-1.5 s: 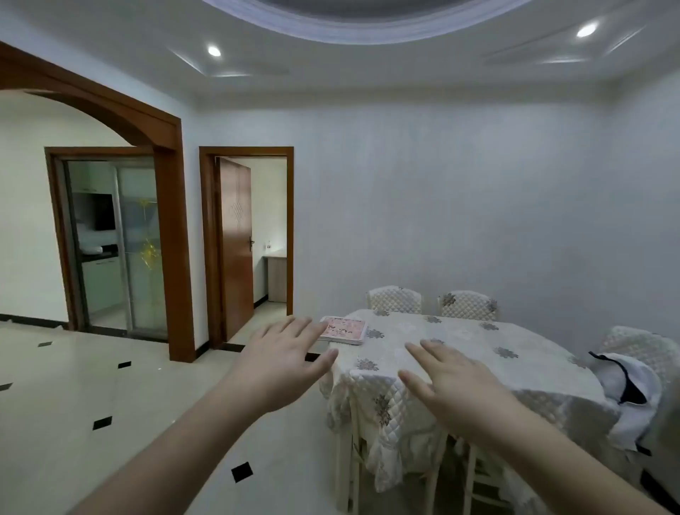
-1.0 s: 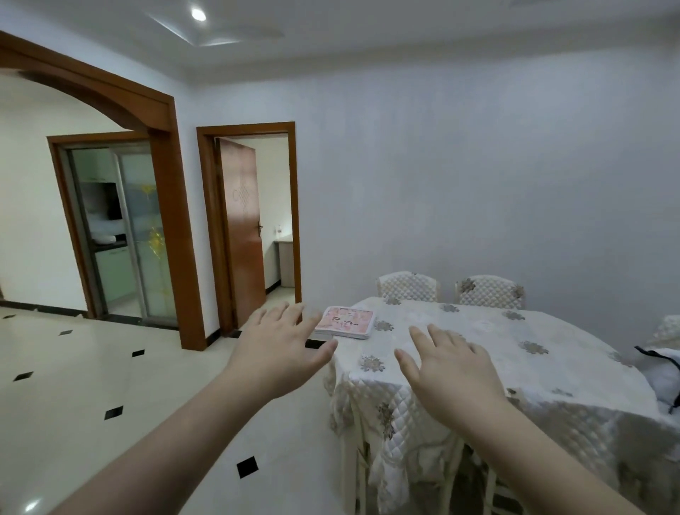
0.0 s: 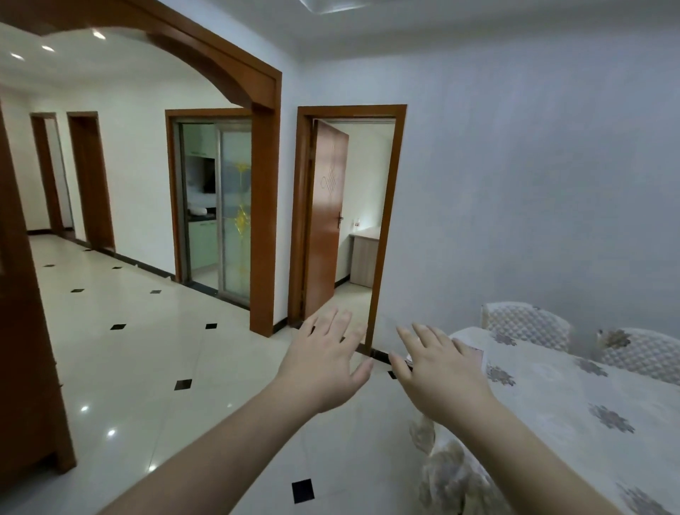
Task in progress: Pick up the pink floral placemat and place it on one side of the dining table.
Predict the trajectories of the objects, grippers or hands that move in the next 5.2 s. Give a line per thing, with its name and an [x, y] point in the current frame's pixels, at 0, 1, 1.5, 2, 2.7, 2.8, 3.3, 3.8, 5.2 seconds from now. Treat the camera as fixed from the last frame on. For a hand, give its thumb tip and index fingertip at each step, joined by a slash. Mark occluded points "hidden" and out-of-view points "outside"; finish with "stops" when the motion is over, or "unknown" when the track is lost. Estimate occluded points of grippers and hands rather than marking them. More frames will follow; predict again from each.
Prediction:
pink floral placemat: [475, 358] [475, 358] [475, 358] [475, 358] [475, 358] [475, 358] [475, 358] [475, 358] [449, 365]
left hand: [375, 352]/[369, 313] [407, 281]/[404, 266] [378, 258]/[379, 248] [401, 264]/[405, 255] [455, 294]/[463, 290] [459, 297]/[469, 295] [461, 319]/[474, 322] [451, 342]/[463, 348] [444, 346]/[455, 348]
right hand: [394, 346]/[398, 316] [418, 292]/[422, 296] [395, 265]/[400, 261] [414, 271]/[421, 269] [466, 302]/[475, 305] [470, 307]/[480, 308] [460, 327]/[476, 330] [444, 348]/[460, 355] [438, 357]/[452, 372]

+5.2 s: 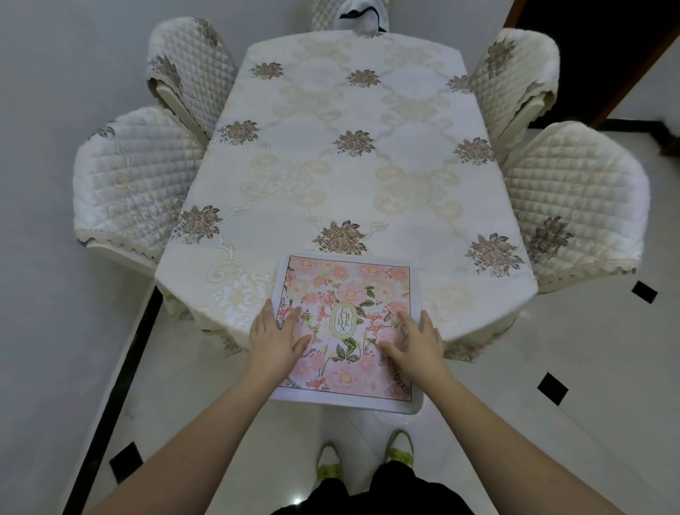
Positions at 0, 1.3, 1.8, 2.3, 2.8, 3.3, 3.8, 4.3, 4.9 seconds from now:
pink floral placemat: [343, 321] [421, 308] [628, 345] outside outside outside outside outside [637, 109]
left hand: [306, 334]/[293, 310] [348, 284]/[352, 271] [549, 292]/[552, 280] outside outside [677, 177]/outside outside [667, 128]/[667, 120] [595, 108]/[590, 101]
right hand: [379, 340]/[400, 310] [506, 339]/[516, 304] outside outside outside outside outside outside outside

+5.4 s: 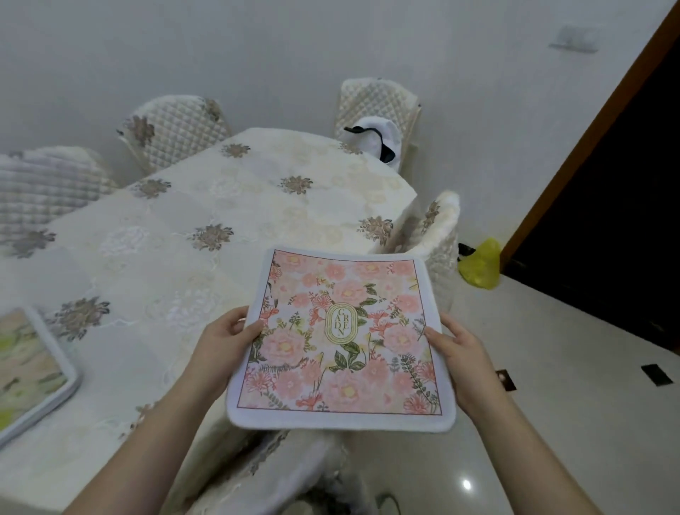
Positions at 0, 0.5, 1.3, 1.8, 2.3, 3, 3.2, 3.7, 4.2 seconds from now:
pink floral placemat: [341, 324] [287, 328] [183, 350] [185, 355] stops
left hand: [263, 321]/[266, 311] [209, 362]/[209, 354] [107, 405]/[105, 399] [118, 409]/[114, 407] [129, 413]/[114, 418] [131, 380]/[110, 376] [148, 352]/[126, 336] [150, 343]/[137, 332] [142, 360]/[110, 353]
right hand: [424, 330]/[422, 312] [360, 291]/[351, 281] [232, 297]/[233, 296] [230, 304]/[226, 304] [235, 306]/[234, 299] [218, 302]/[213, 294] [166, 324]/[156, 314] [158, 337]/[151, 320] [192, 307]/[191, 286]

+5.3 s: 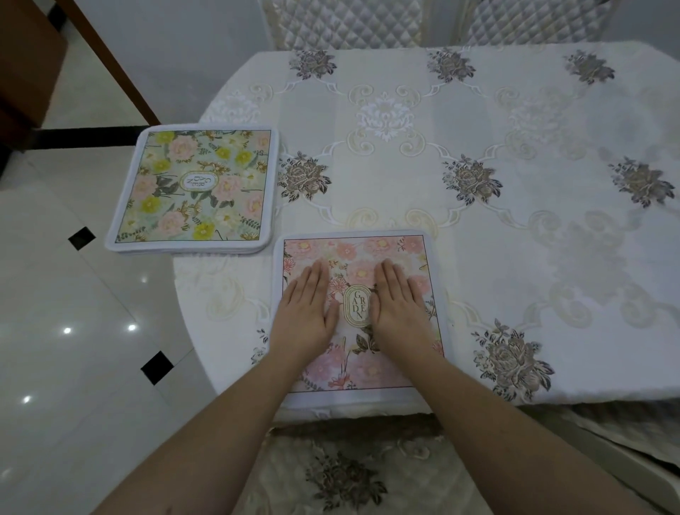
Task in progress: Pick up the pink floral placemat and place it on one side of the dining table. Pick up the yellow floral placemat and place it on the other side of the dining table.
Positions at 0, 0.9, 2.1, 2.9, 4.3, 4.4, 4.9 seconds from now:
left hand: [335, 300]/[323, 266] [351, 341]/[344, 305] [305, 364]/[295, 321] [284, 387]/[288, 361] outside outside outside
right hand: [375, 293]/[382, 265] [351, 334]/[361, 303] [424, 344]/[431, 313] [365, 383]/[375, 345] outside outside outside

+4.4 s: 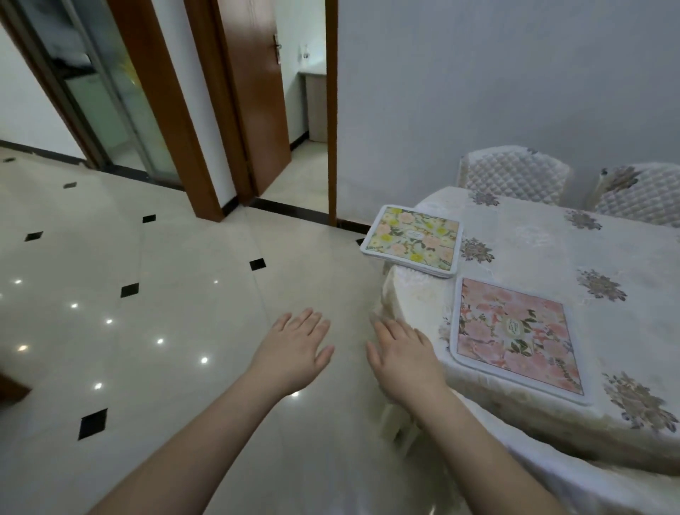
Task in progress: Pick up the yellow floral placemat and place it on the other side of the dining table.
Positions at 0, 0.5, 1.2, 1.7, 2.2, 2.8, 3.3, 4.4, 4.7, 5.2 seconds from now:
left hand: [333, 344]/[328, 315] [237, 331]/[240, 301] [266, 273]/[267, 255] [286, 231]/[288, 221] [267, 196]/[273, 189] [292, 179]/[304, 176] [351, 180]/[357, 176] [386, 197]/[396, 205] [392, 210]/[402, 219] [401, 211]/[418, 228]
right hand: [368, 337]/[374, 313] [280, 338]/[300, 332] [297, 279]/[309, 278] [309, 231]/[315, 225] [292, 205]/[302, 202] [311, 190]/[324, 198] [363, 184]/[374, 192] [390, 202]/[406, 207] [390, 215]/[406, 223] [400, 229]/[416, 238]

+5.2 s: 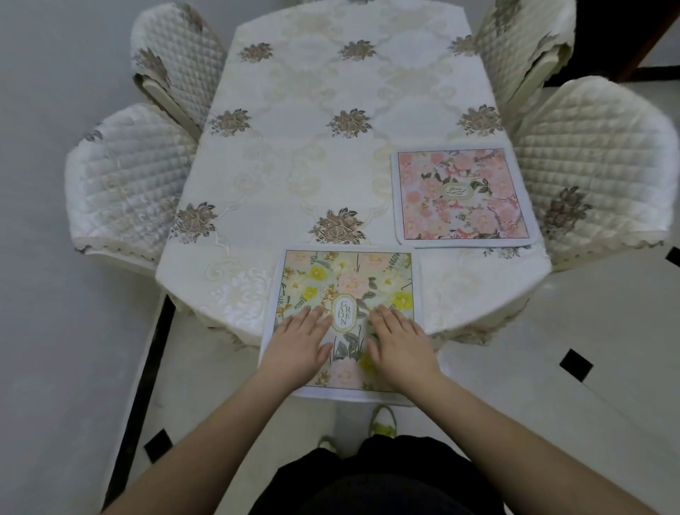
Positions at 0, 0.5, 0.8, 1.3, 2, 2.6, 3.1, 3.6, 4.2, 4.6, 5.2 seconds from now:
yellow floral placemat: [344, 312] [344, 312] [344, 312] [343, 313] [343, 313] [330, 297] [233, 335] [62, 416] outside [9, 323] outside
left hand: [330, 341]/[330, 310] [320, 345]/[323, 321] [305, 344]/[317, 322] [297, 332]/[294, 302] [280, 319]/[267, 288] [253, 313]/[250, 297] [150, 365]/[146, 349] outside outside outside outside
right hand: [368, 334]/[373, 304] [346, 337]/[357, 314] [348, 338]/[357, 317] [370, 328]/[397, 301] [402, 324]/[420, 297] [405, 299]/[411, 276] [297, 315]/[304, 291] [130, 377]/[138, 353] [63, 367]/[74, 344] [75, 287]/[79, 269] [43, 234]/[49, 218]

